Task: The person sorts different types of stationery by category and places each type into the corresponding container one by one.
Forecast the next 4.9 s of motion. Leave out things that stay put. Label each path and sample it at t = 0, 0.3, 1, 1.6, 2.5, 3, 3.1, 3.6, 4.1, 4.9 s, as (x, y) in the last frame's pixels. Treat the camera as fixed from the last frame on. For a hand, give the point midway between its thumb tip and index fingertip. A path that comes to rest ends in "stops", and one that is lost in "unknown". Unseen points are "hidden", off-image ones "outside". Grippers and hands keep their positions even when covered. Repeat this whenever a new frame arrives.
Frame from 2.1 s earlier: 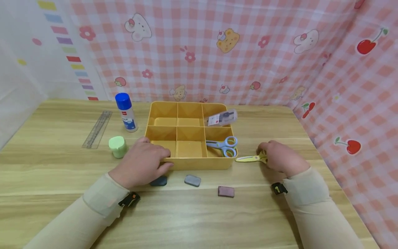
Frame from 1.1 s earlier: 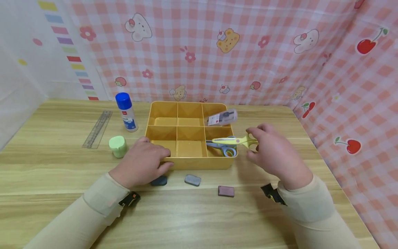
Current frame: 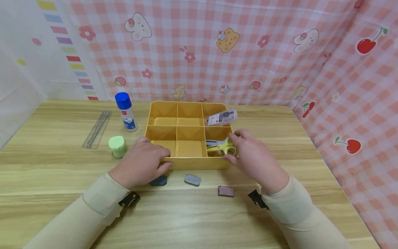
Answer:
purple eraser: (226, 191) (226, 191) (226, 191) (226, 191) (221, 191) (215, 184) (213, 181) (208, 171) (205, 164) (203, 157)
right hand: (224, 145) (223, 146) (221, 146) (223, 167) (222, 187) (215, 183) (214, 181) (206, 171) (201, 163) (200, 156)

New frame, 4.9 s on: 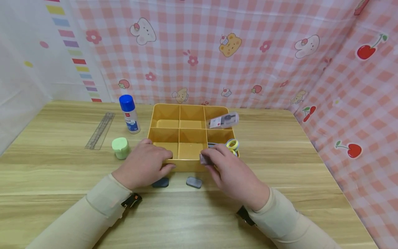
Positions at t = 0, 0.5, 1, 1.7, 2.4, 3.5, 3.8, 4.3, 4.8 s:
purple eraser: (205, 159) (203, 155) (199, 150) (198, 147) (193, 148) (192, 148) (192, 148) (192, 148) (188, 158)
right hand: (202, 159) (200, 155) (197, 150) (196, 147) (191, 149) stops

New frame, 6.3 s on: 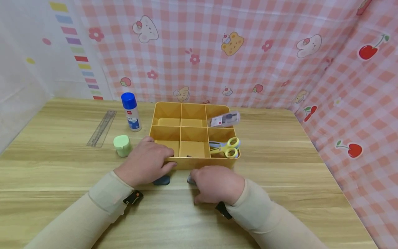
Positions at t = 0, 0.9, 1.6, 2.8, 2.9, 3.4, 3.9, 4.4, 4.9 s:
right hand: (194, 188) (194, 185) (194, 183) (196, 178) (196, 176) (195, 174) (193, 176) stops

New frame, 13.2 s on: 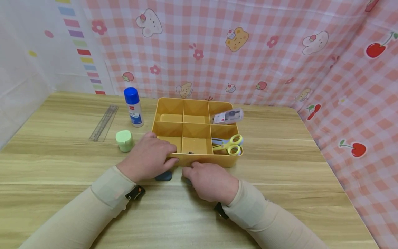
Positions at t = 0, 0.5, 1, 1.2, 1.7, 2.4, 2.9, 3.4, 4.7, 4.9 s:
left hand: (174, 159) (174, 159) (174, 159) (175, 159) (174, 159) (173, 159) (172, 158) (171, 158) (135, 128) (138, 132)
right hand: (190, 177) (190, 177) (190, 176) (190, 175) (191, 176) (191, 177) (191, 177) (192, 174) (238, 125) (239, 124)

